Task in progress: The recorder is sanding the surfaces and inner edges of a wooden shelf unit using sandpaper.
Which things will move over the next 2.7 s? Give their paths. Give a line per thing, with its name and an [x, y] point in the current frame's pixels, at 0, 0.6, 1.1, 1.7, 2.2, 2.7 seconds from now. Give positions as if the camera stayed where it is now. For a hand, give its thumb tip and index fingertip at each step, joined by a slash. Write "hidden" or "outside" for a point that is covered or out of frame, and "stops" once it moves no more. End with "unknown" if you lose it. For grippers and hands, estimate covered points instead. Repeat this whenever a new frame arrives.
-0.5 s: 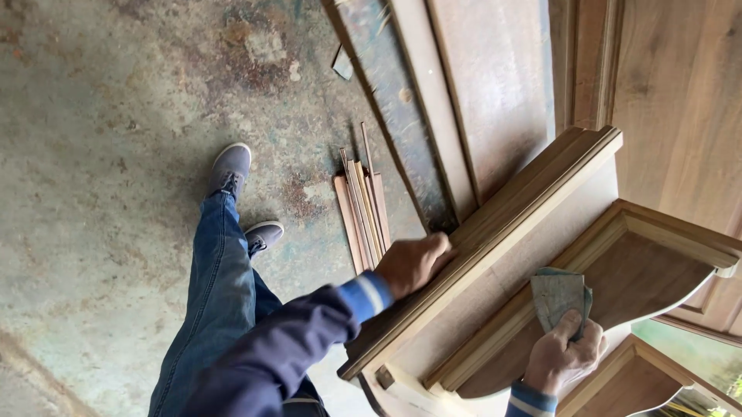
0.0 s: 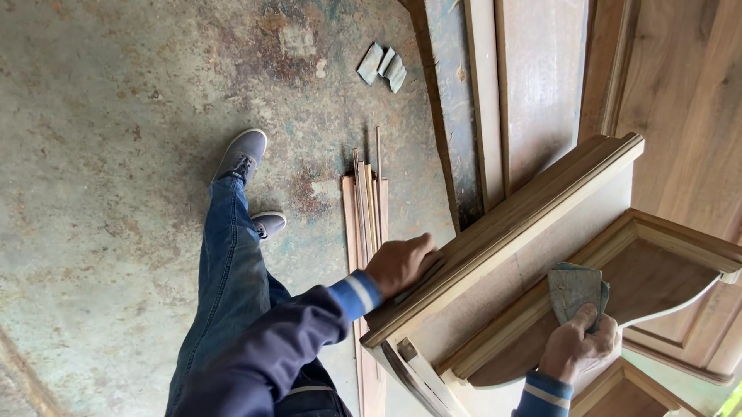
folded gray-green sandpaper: [577, 294] [567, 288] [560, 289] [555, 291] [556, 301] [537, 316]
folded gray-blue sandpaper: [422, 276] hidden hidden [461, 287] [484, 285] [571, 214]
left hand: [422, 261]/[422, 253] [446, 231]/[449, 239] [430, 289]/[419, 288] [459, 298]/[473, 296] [470, 300]/[511, 270] [545, 219]/[591, 193]
right hand: [591, 308]/[582, 321] [583, 302]/[574, 317] [574, 306]/[567, 314] [567, 305]/[563, 312] [566, 316]/[560, 322] [548, 332]/[546, 334]

